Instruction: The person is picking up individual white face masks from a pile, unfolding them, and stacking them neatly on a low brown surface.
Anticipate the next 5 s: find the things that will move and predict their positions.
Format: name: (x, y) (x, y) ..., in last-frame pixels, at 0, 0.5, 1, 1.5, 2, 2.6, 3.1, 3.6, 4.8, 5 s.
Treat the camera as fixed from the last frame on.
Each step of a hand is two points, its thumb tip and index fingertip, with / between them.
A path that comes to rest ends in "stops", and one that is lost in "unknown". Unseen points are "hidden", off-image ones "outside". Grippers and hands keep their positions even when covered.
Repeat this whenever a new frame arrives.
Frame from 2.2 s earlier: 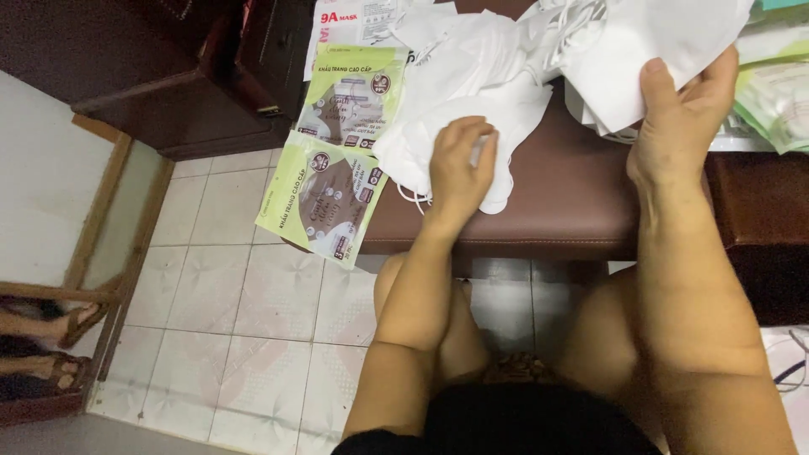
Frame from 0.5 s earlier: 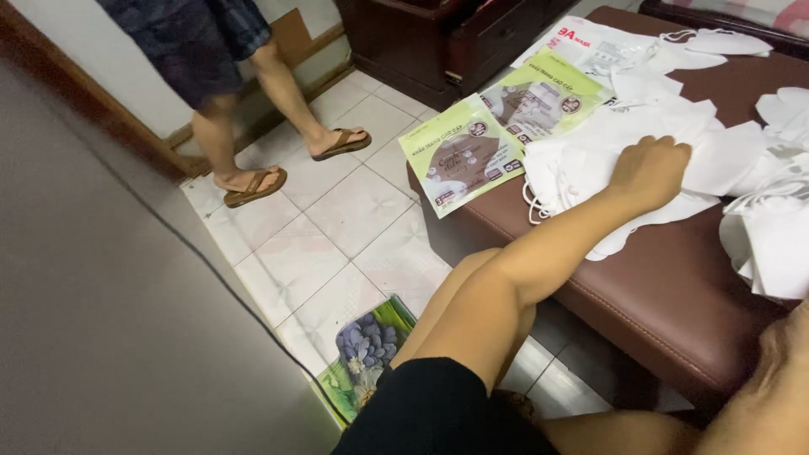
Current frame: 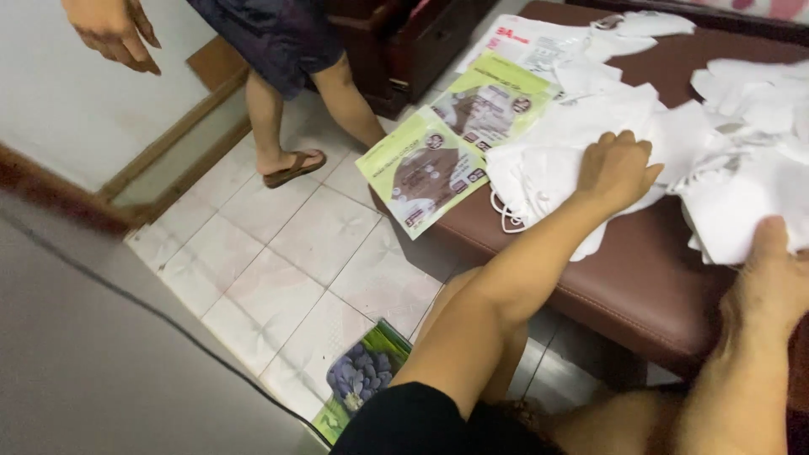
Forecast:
stack of white face masks: (748, 202) outside outside (676, 238) (683, 233) (754, 206) (747, 213) outside (712, 256) (700, 255)
white face mask: (683, 139) (720, 142) (689, 135) (695, 224) hidden hidden hidden hidden hidden hidden
left hand: (654, 169)/(642, 159) (683, 158)/(677, 159) (648, 114)/(651, 107) (684, 174)/(690, 187) (693, 210)/(705, 181) (720, 232)/(753, 140) (718, 244)/(746, 155) (697, 228)/(704, 155) (634, 175)/(632, 162) (620, 170)/(619, 157)
right hand: (777, 225)/(775, 216) outside outside (702, 246)/(717, 224) (700, 251)/(723, 224) (726, 234)/(789, 199) (717, 244)/(748, 225) outside (734, 267)/(751, 241) (721, 268)/(738, 237)

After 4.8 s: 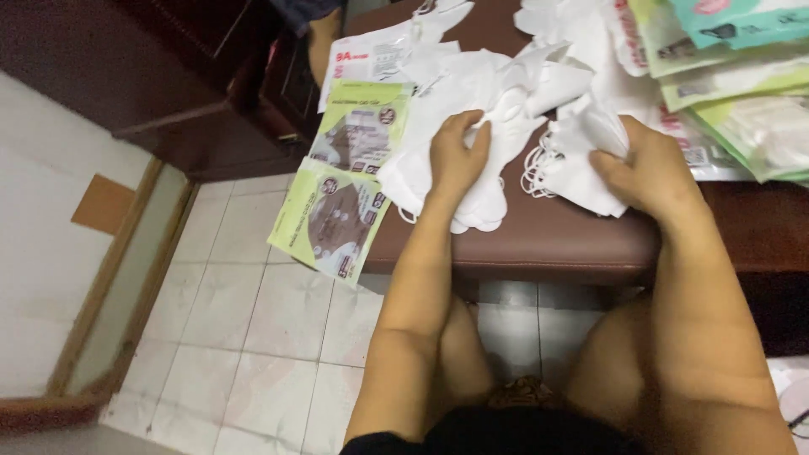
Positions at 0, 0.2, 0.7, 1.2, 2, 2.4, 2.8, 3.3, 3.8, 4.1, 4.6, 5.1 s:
stack of white face masks: (584, 162) (575, 165) (564, 164) (570, 161) (571, 159) (570, 136) (538, 147) (540, 151) (560, 150) (549, 160) (543, 146) (521, 123)
light green mask pouch: (329, 219) (329, 219) (330, 221) (268, 205) (450, 143) (437, 137) (452, 123) (455, 121) (483, 104) (488, 117) (493, 107) (533, 126)
left hand: (486, 128)/(480, 116) (471, 132)/(465, 119) (299, 232)/(264, 237) (254, 222)/(242, 212) (501, 160)/(471, 141) (484, 159)/(480, 146) (507, 153)/(492, 141) (503, 151)/(491, 141) (517, 155)/(517, 148) (511, 148)/(509, 141) (523, 151)/(523, 135) (562, 179)/(567, 170)
right hand: (603, 163)/(605, 133) (594, 169)/(594, 135) (587, 166)/(590, 131) (593, 164)/(598, 133) (594, 162)/(597, 125) (585, 145)/(587, 120) (540, 151)/(550, 134) (543, 151)/(553, 137) (566, 142)/(578, 118) (544, 155)/(564, 144) (535, 173)/(536, 155) (541, 171)/(536, 174)

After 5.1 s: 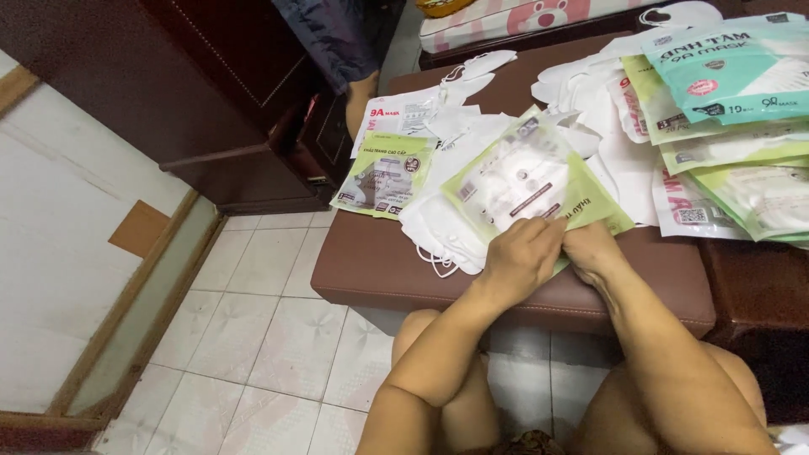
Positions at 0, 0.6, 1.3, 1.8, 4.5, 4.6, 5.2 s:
stack of white face masks: (525, 183) (557, 154) (477, 164) (515, 172) hidden hidden hidden
light green mask pouch: (533, 187) (557, 158) (492, 174) (524, 186) hidden hidden hidden
left hand: (560, 235)/(564, 227) (532, 215)/(517, 205) (505, 194)/(489, 188) (502, 218)/(493, 212) (411, 197)/(411, 192) (400, 198)/(400, 193) (380, 202)/(382, 198)
right hand: (542, 228)/(538, 231) (549, 213)/(549, 208) (572, 190)/(570, 186) (596, 165)/(586, 158) unknown

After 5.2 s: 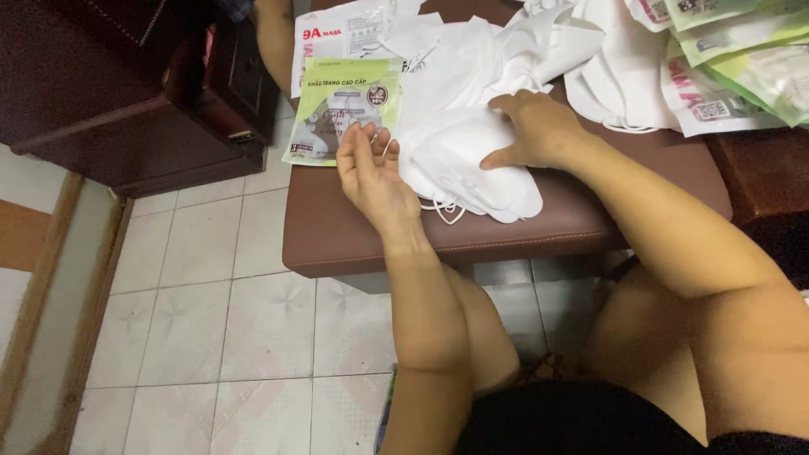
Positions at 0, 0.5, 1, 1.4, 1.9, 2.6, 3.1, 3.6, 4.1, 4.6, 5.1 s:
bunch of folded white face masks: (487, 158) (511, 121) (377, 141) (390, 133) (446, 139) (393, 129) (389, 131) (459, 142) (392, 133) (370, 140) (389, 140)
white face mask: hidden hidden (468, 156) (473, 167) (512, 119) hidden hidden hidden hidden hidden hidden
white face mask: hidden hidden hidden hidden hidden (484, 152) (508, 115) (469, 135) hidden hidden hidden
white face mask: hidden hidden hidden hidden hidden hidden hidden hidden (471, 140) (454, 89) (393, 127)
left hand: (354, 132)/(354, 126) (455, 123)/(419, 101) (339, 146)/(303, 147) (356, 150)/(350, 125) (407, 132)/(420, 114) (366, 148)/(347, 131) (370, 151)/(360, 135) (449, 131)/(444, 121) (366, 151)/(351, 130) (343, 153)/(339, 138) (360, 146)/(360, 138)
right hand: (488, 163)/(495, 106) (517, 113)/(526, 93) (517, 125)/(516, 111) (481, 149)/(483, 130) (548, 94)/(549, 77) (504, 139)/(515, 108) (559, 86)/(560, 78) (515, 106)/(521, 96) (482, 153)/(484, 121) (480, 48)/(481, 39) (461, 79)/(466, 73)

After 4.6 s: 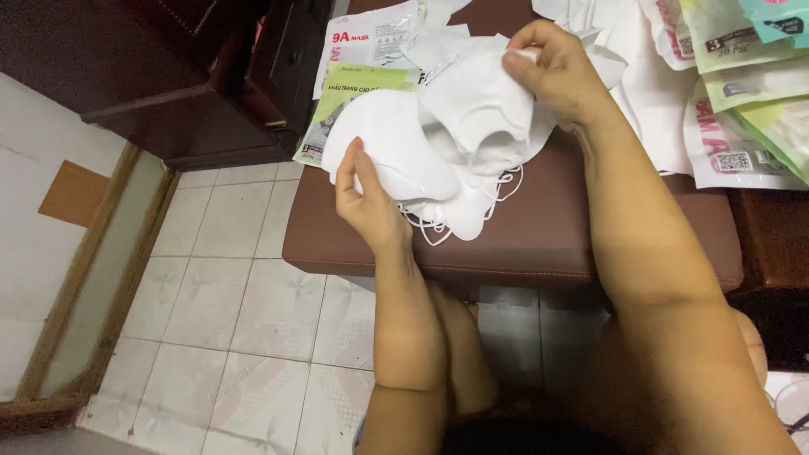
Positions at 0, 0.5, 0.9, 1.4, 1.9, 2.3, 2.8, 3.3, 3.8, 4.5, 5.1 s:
bunch of folded white face masks: (389, 145) (409, 147) (395, 144) (397, 146) (434, 162) (399, 149) (411, 158) (417, 163) (442, 162) (416, 150) (406, 146)
white face mask: (478, 101) (414, 134) hidden hidden hidden hidden hidden hidden hidden hidden hidden
white face mask: hidden hidden (486, 138) (487, 68) (442, 149) hidden hidden hidden hidden hidden hidden
white face mask: hidden hidden hidden hidden hidden (487, 169) (500, 114) (492, 109) (462, 138) hidden hidden
white face mask: hidden hidden hidden hidden hidden hidden hidden hidden (581, 63) (556, 62) (533, 28)
left hand: (362, 156)/(360, 141) (380, 150)/(381, 142) (373, 160)/(371, 140) (376, 151)/(373, 136) (410, 151)/(405, 140) (361, 153)/(321, 132) (385, 164)/(393, 148) (394, 162)/(398, 139) (403, 154)/(403, 131) (379, 158)/(381, 145) (376, 163)/(378, 149)
right hand: (508, 62)/(510, 54) (486, 92)/(491, 86) (503, 141)/(508, 112) (531, 73)/(531, 64) (492, 102)/(495, 98) (490, 150)/(494, 118) (529, 63)/(523, 53) (531, 59)/(534, 47) (497, 85)/(497, 78) (573, 65)/(577, 37) (577, 31)/(593, 26)

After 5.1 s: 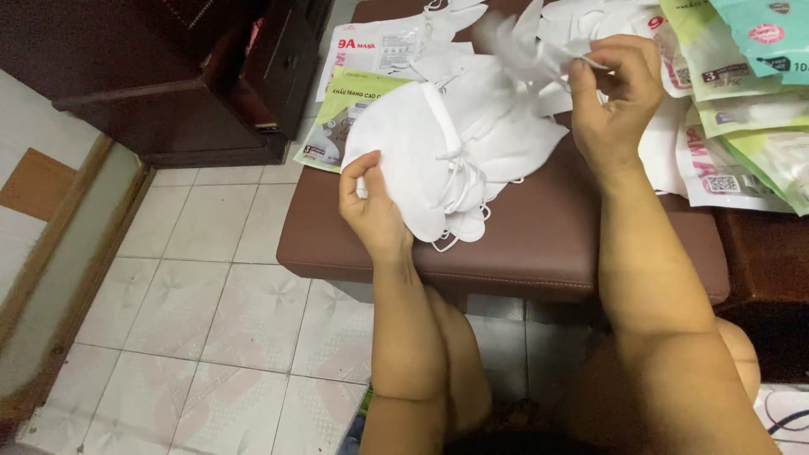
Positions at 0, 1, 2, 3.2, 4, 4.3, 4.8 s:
bunch of folded white face masks: (407, 158) (399, 153) (450, 176) (468, 164) (467, 142) (463, 148) (464, 176)
white face mask: (537, 57) (561, 94) (565, 95) (595, 69) (571, 85) (578, 44) (486, 149)
left hand: (376, 172)/(379, 159) (367, 172)/(370, 161) (417, 172)/(428, 159) (437, 151)/(432, 144) (420, 132)/(413, 127) (422, 142)/(400, 132) (433, 139)/(421, 135)
right hand: (574, 64)/(589, 61) (571, 119)/(594, 80) (555, 133)/(565, 116) (605, 84)/(639, 41) (574, 91)/(583, 68) (609, 47)/(600, 62) (488, 141)/(492, 134)

